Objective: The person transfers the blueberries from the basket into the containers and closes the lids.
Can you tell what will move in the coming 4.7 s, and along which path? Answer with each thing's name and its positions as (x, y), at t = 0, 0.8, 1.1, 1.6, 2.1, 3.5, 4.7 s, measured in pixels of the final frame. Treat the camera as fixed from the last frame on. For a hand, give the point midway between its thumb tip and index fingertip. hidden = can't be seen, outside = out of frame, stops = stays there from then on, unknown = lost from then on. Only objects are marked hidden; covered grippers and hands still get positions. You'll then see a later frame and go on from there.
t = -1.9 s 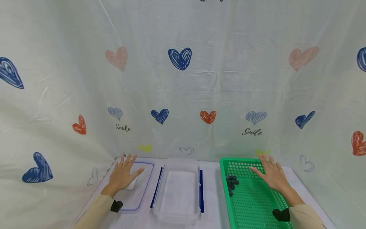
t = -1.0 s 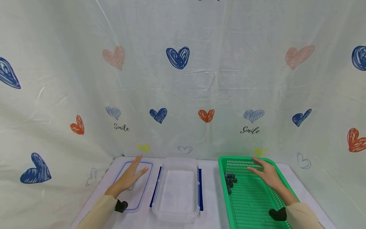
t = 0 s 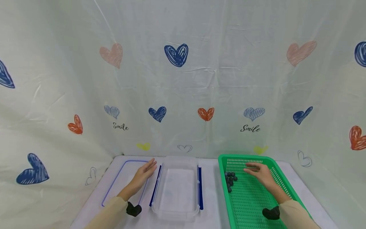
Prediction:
blueberry: (236, 179) (236, 179) (236, 179) (236, 179) (236, 179) (242, 165) (230, 154)
left hand: (152, 164) (157, 170) stops
right hand: (245, 169) (240, 176) (238, 178) (235, 180) (235, 181) (242, 167) (231, 155)

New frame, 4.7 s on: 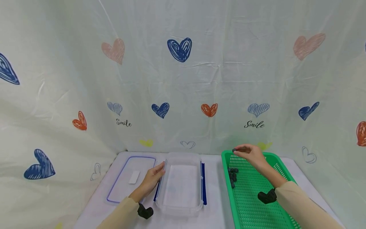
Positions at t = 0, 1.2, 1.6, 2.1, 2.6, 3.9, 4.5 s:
blueberry: (233, 150) (215, 148) (210, 149) (204, 153) (198, 155) (170, 178) (170, 178)
right hand: (234, 152) (215, 149) (210, 151) (204, 154) (197, 158) (197, 159) (209, 150)

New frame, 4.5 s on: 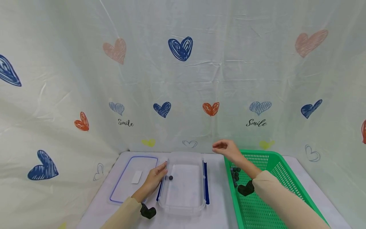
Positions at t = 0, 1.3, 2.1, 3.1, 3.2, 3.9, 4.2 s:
right hand: (211, 150) (238, 156) (240, 168) (239, 179) stops

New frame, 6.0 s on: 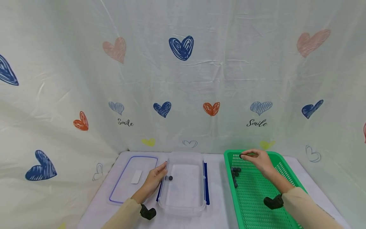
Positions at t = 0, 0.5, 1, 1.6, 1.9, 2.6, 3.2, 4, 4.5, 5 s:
blueberry: (241, 156) (234, 150) (225, 147) (216, 146) (210, 146) (199, 151) (193, 158) (185, 178) stops
right hand: (241, 156) (235, 151) (226, 148) (216, 147) (210, 147) (199, 152) (192, 159) (198, 154) (215, 148) (229, 151)

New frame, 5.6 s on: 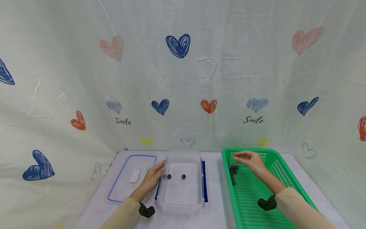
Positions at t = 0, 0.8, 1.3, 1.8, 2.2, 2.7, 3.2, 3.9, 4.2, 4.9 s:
blueberry: (233, 183) (233, 183) (233, 183) (233, 183) (235, 182) (234, 181) (234, 180) (236, 176) (237, 172) (240, 165)
right hand: (235, 158) (236, 172) (236, 178) (235, 183) (234, 184) (233, 185) (233, 184) (237, 176) (239, 173) (241, 166)

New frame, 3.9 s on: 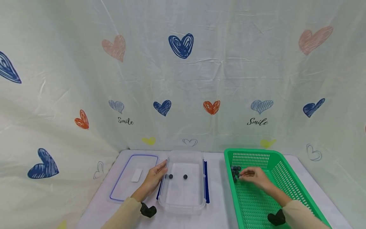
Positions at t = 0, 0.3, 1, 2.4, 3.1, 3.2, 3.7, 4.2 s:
blueberry: (238, 177) (240, 174) (242, 166) (233, 150) (222, 147) (220, 147) (213, 146) (205, 148)
right hand: (240, 178) (241, 175) (244, 168) (235, 153) (222, 149) (221, 149) (214, 148) (205, 150)

